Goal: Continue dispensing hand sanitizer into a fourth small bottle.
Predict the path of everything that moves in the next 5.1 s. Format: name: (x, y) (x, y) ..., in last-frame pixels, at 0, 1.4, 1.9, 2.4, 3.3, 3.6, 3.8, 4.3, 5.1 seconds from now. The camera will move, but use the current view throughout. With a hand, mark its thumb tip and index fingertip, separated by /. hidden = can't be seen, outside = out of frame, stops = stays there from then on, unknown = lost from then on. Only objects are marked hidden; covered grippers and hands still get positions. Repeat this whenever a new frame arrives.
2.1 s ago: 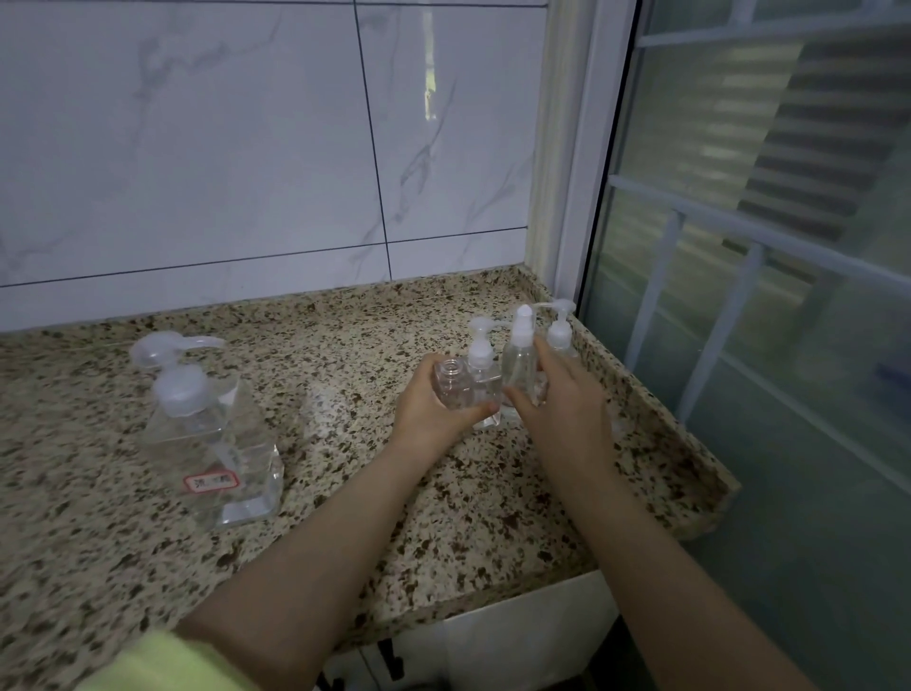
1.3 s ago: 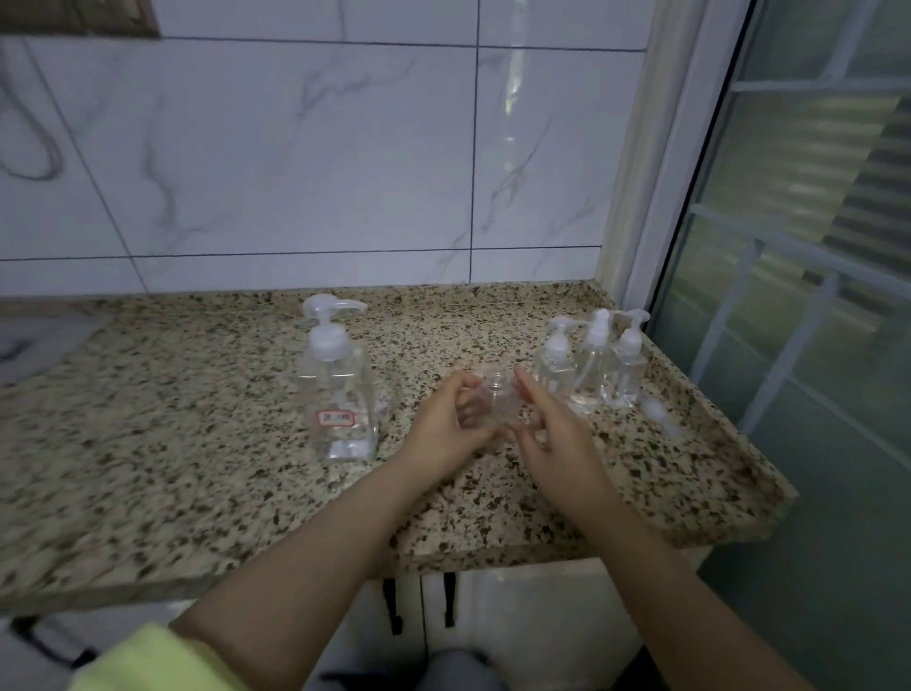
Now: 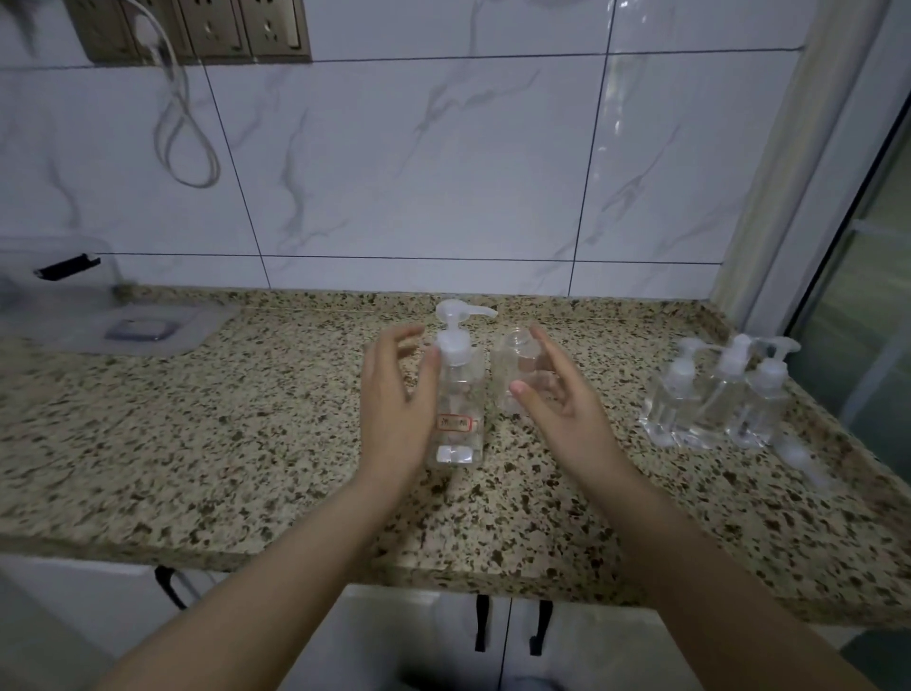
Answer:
small clear bottle without pump: (522, 373) (515, 349) (518, 357) (517, 361) (520, 364) (519, 364) (520, 364) (523, 363) (528, 363)
left hand: (438, 345)/(427, 326) (498, 267)/(509, 289) unknown
right hand: (516, 383)/(538, 318) (509, 356)/(517, 324) (509, 363)/(523, 327) (511, 366)/(523, 332) (513, 365)/(522, 333) (511, 366)/(521, 335) (512, 366)/(519, 335) (514, 365)/(521, 332) (519, 364)/(525, 329)

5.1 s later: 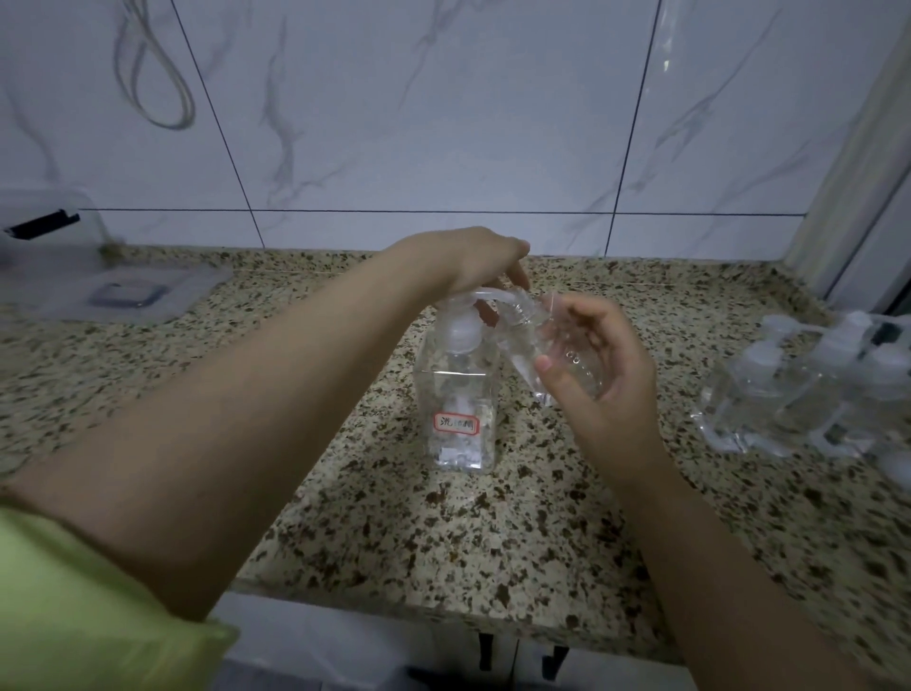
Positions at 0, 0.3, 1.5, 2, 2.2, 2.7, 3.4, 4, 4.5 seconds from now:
left hand: (525, 241)/(530, 289) (528, 243)/(526, 292) (528, 236)/(528, 288) (527, 238)/(522, 293) (525, 241)/(521, 298) (525, 236)/(525, 295) (543, 234)/(535, 293) stops

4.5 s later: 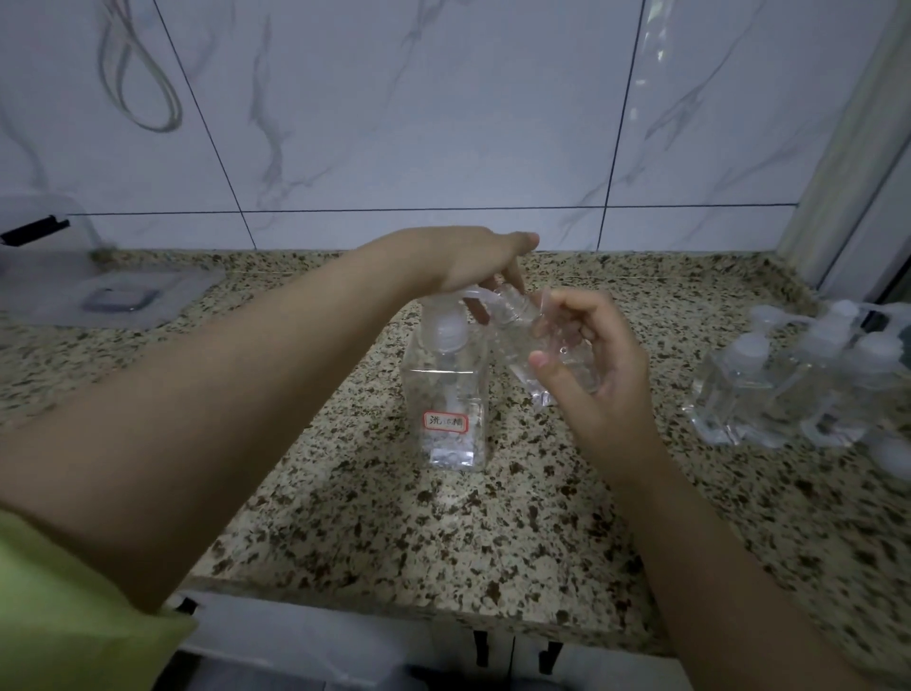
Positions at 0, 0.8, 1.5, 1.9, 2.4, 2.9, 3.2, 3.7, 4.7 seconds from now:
left hand: (534, 229)/(521, 291) (532, 232)/(519, 298) (533, 228)/(522, 298) (534, 231)/(523, 299) (538, 226)/(524, 296) (536, 227)/(524, 298) (538, 230)/(522, 299) (538, 230)/(522, 301) (524, 168)/(514, 269)

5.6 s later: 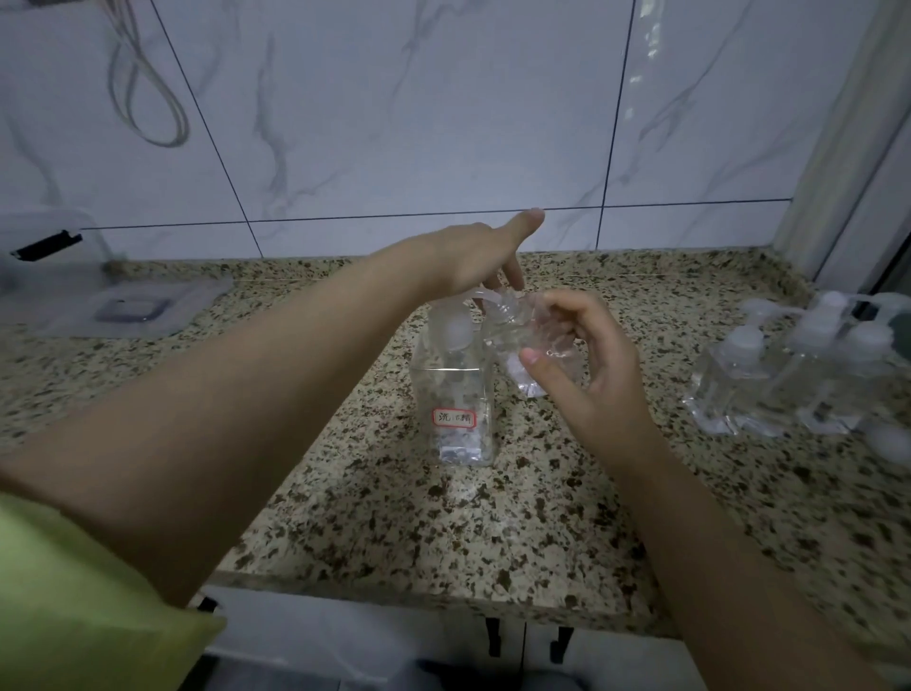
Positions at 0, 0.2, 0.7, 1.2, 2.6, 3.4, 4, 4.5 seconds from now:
left hand: (537, 202)/(526, 290) (539, 211)/(522, 297) (539, 216)/(518, 301) (547, 226)/(527, 304) (536, 223)/(516, 291) (531, 221)/(517, 292) (521, 227)/(517, 302) (529, 229)/(520, 302)

